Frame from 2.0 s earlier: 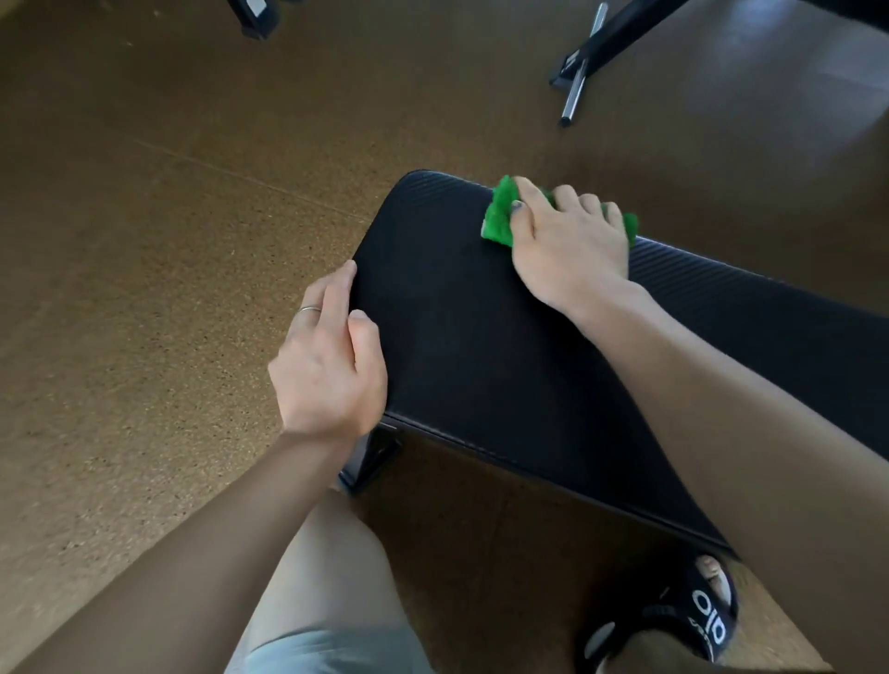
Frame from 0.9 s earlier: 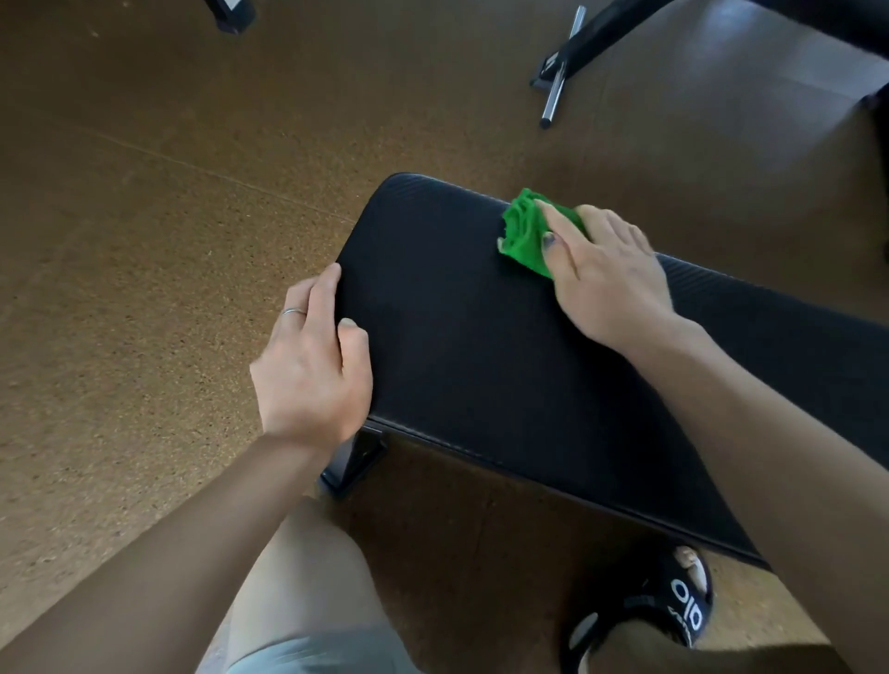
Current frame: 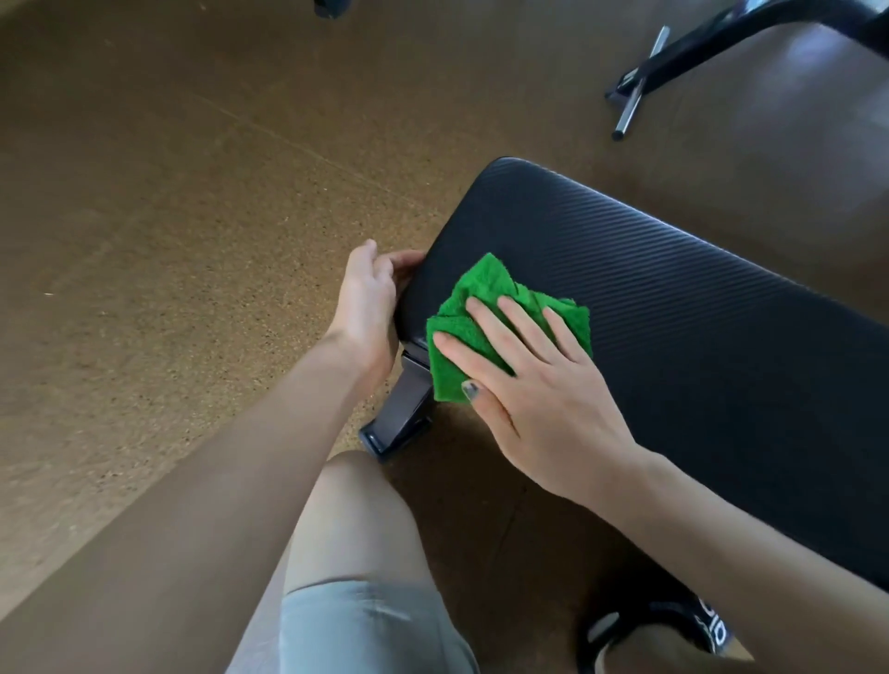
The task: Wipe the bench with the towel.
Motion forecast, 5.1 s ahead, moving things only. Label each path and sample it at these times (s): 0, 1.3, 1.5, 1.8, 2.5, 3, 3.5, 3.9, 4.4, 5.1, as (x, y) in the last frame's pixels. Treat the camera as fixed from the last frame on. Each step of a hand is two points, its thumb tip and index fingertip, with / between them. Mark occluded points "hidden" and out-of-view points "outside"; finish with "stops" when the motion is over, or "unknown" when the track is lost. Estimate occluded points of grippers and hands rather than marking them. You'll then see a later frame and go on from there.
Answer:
green towel: (503, 329) (448, 242) (432, 265) (475, 192) (519, 362) (460, 326) (490, 289) (612, 202) (515, 227) (546, 343)
left hand: (373, 249)/(430, 264) (371, 326)/(413, 316) (384, 319)/(434, 318) (389, 321)/(429, 318) (379, 321)/(435, 326) (377, 314)/(437, 321) (397, 298)/(434, 282) (386, 300)/(409, 273) (391, 296)/(418, 276) (357, 284)/(355, 292)
right hand: (481, 381)/(451, 331) (407, 261)/(427, 267) (398, 280)/(407, 287) (446, 184)/(450, 205) (523, 408)/(487, 401) (466, 378)/(431, 363) (469, 314)/(441, 288) (605, 191)/(601, 173) (478, 240)/(464, 210) (538, 335)/(519, 319)

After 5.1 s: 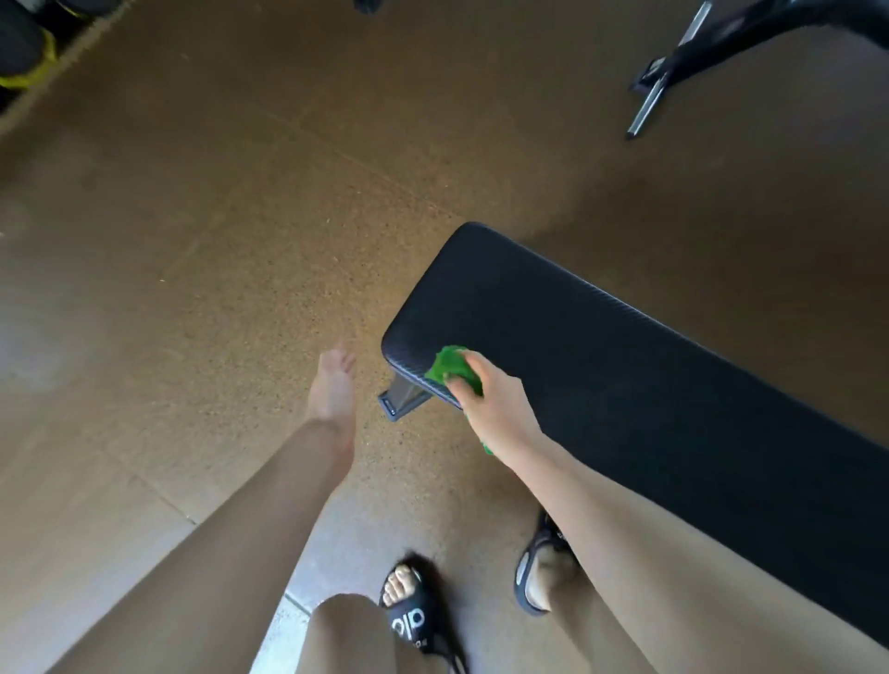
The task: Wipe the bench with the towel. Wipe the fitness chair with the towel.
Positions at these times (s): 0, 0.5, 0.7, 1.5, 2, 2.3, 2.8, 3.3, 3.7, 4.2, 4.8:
green towel: (458, 378) (258, 62) hidden hidden outside outside outside outside outside outside outside
left hand: (343, 354)/(349, 344) outside unknown

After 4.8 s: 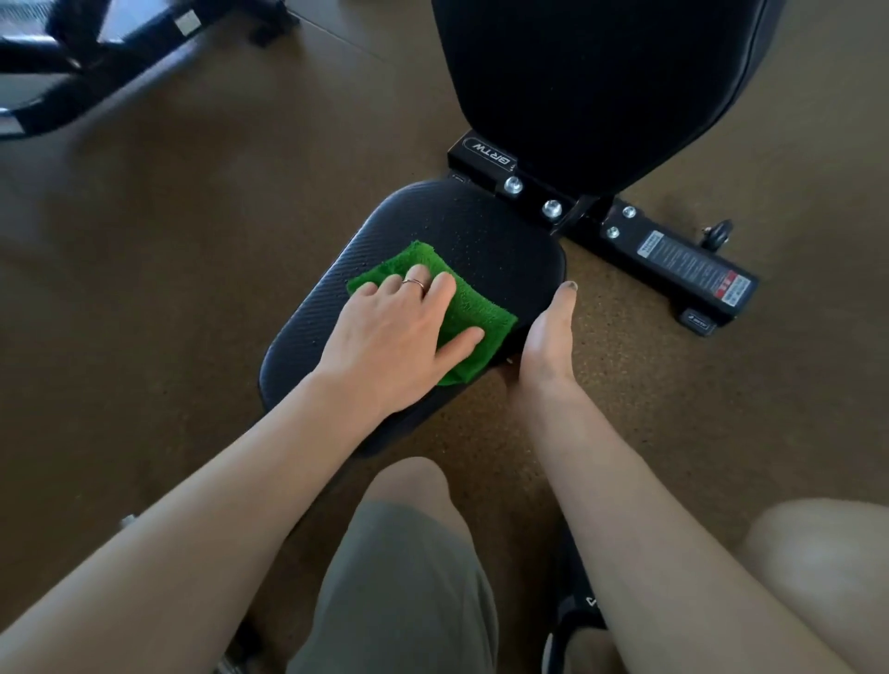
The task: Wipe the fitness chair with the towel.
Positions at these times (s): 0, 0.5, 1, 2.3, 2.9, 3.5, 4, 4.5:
green towel: (433, 308) (460, 243) (459, 254) (443, 210) (453, 214) (509, 222) (513, 244) (410, 295)
left hand: (475, 323)/(432, 303) (498, 247)/(463, 229) (487, 288)/(479, 221) (455, 191)/(447, 158) (492, 214)/(496, 174) (558, 226)/(563, 212) (565, 249)/(582, 235) (442, 309)/(459, 267)
right hand: (562, 282)/(537, 286) (571, 246)/(553, 252) (577, 246)/(538, 263) (578, 249)/(539, 278) (580, 250)/(543, 263) (593, 249)/(538, 260) (600, 249)/(542, 259) (551, 267)/(558, 280)

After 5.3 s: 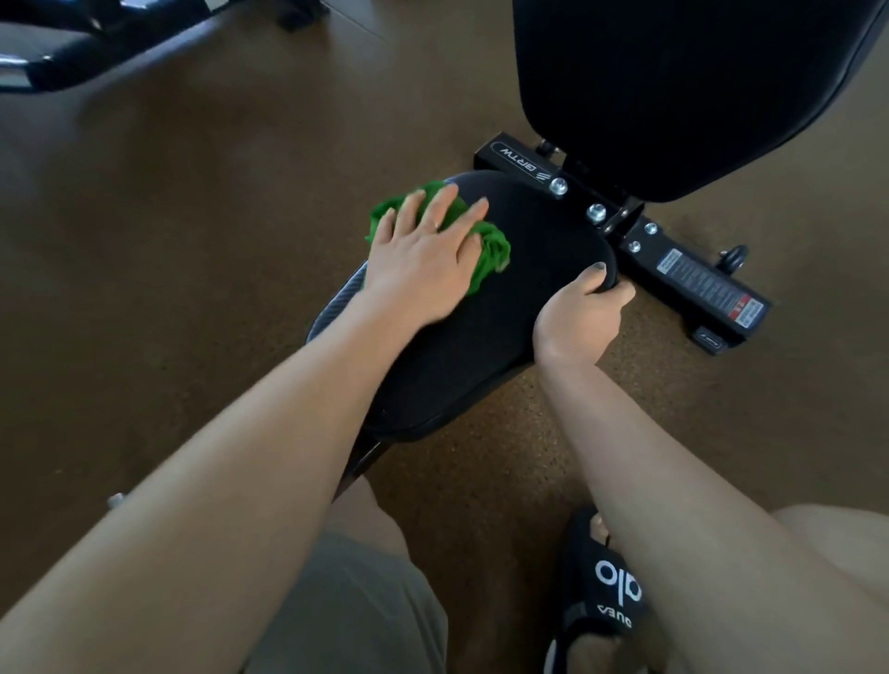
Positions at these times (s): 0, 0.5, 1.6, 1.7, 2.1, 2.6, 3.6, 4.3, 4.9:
green towel: (439, 236) (413, 266) (368, 304) (343, 324) (404, 368) (447, 348) (562, 259) (578, 280) (515, 345)
left hand: (472, 235)/(478, 200) (448, 256)/(451, 217) (365, 289)/(363, 251) (372, 335)/(368, 286) (459, 410)/(481, 352) (486, 392)/(502, 319) (400, 252)/(365, 271) (405, 250)/(371, 265) (359, 254)/(360, 269)
right hand: (605, 270)/(603, 284) (604, 271)/(598, 283) (606, 270)/(600, 279) (607, 270)/(602, 279) (604, 271)/(600, 282) (618, 273)/(610, 280) (541, 256)/(561, 212) (561, 290)/(608, 264) (486, 374)/(513, 330)

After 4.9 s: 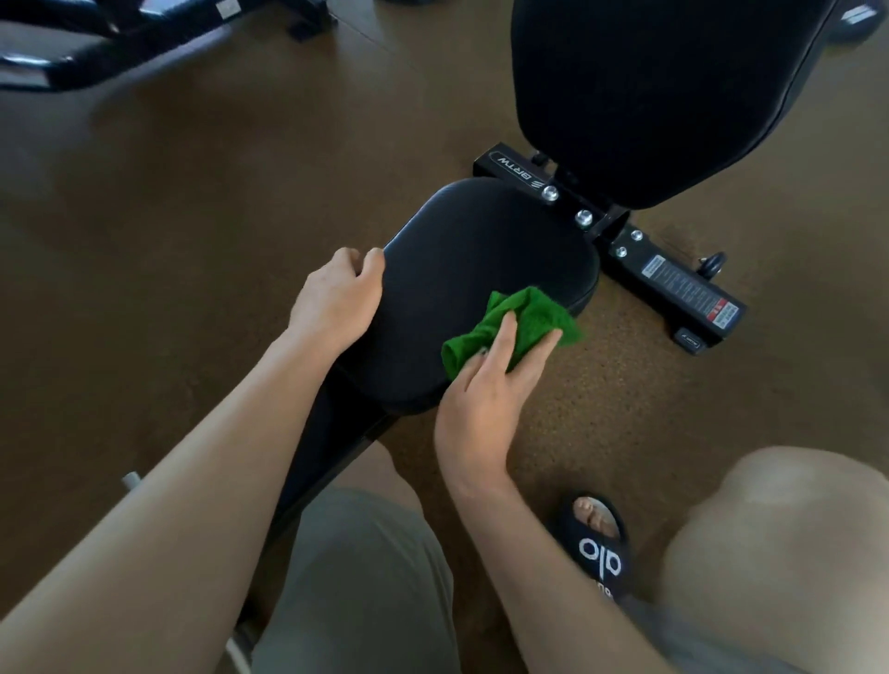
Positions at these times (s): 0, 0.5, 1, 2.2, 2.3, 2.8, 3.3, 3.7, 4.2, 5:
green towel: (508, 331) (434, 281) (379, 314) (434, 258) (460, 275) (507, 277) (572, 174) outside outside outside
left hand: (372, 248)/(371, 262) (289, 310)/(332, 340) (270, 314)/(320, 344) (250, 318)/(310, 333) (254, 316)/(308, 329) (474, 212)/(459, 197) (585, 110)/(580, 120) outside outside outside
right hand: (483, 356)/(507, 318) (390, 305)/(374, 273) (349, 354)/(326, 301) (389, 263)/(391, 238) (417, 277)/(423, 241) (534, 227)/(491, 239) outside outside outside outside

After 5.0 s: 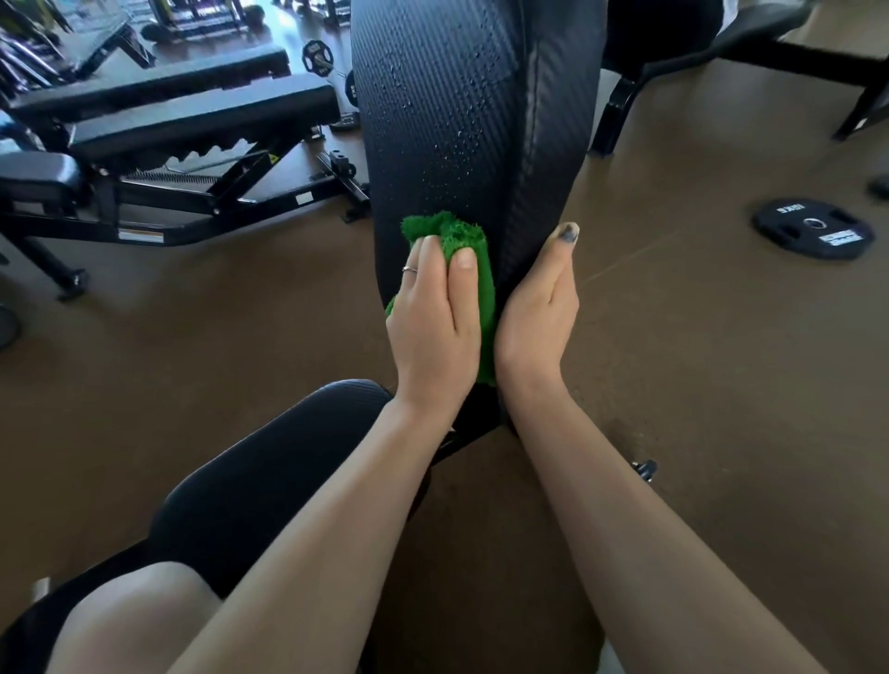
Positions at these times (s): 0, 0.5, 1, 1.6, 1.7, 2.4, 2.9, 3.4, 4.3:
green towel: (451, 289) (461, 262) (455, 219) (426, 189) (451, 189) (418, 155) (441, 130) (412, 88) (381, 65)
left hand: (452, 251)/(458, 278) (455, 215)/(466, 252) (428, 156)/(445, 199) (399, 125)/(420, 163) (438, 138)/(453, 181) (399, 89)/(413, 133) (437, 69)/(433, 130) (395, 14)/(412, 65) outside/(382, 14)
right hand: (569, 233)/(513, 237) (571, 246)/(534, 290) (588, 177)/(540, 212) (598, 159)/(549, 181) (599, 153)/(539, 183) (601, 146)/(540, 175) (596, 52)/(551, 96) (597, 58)/(557, 105) (596, 58)/(547, 98)

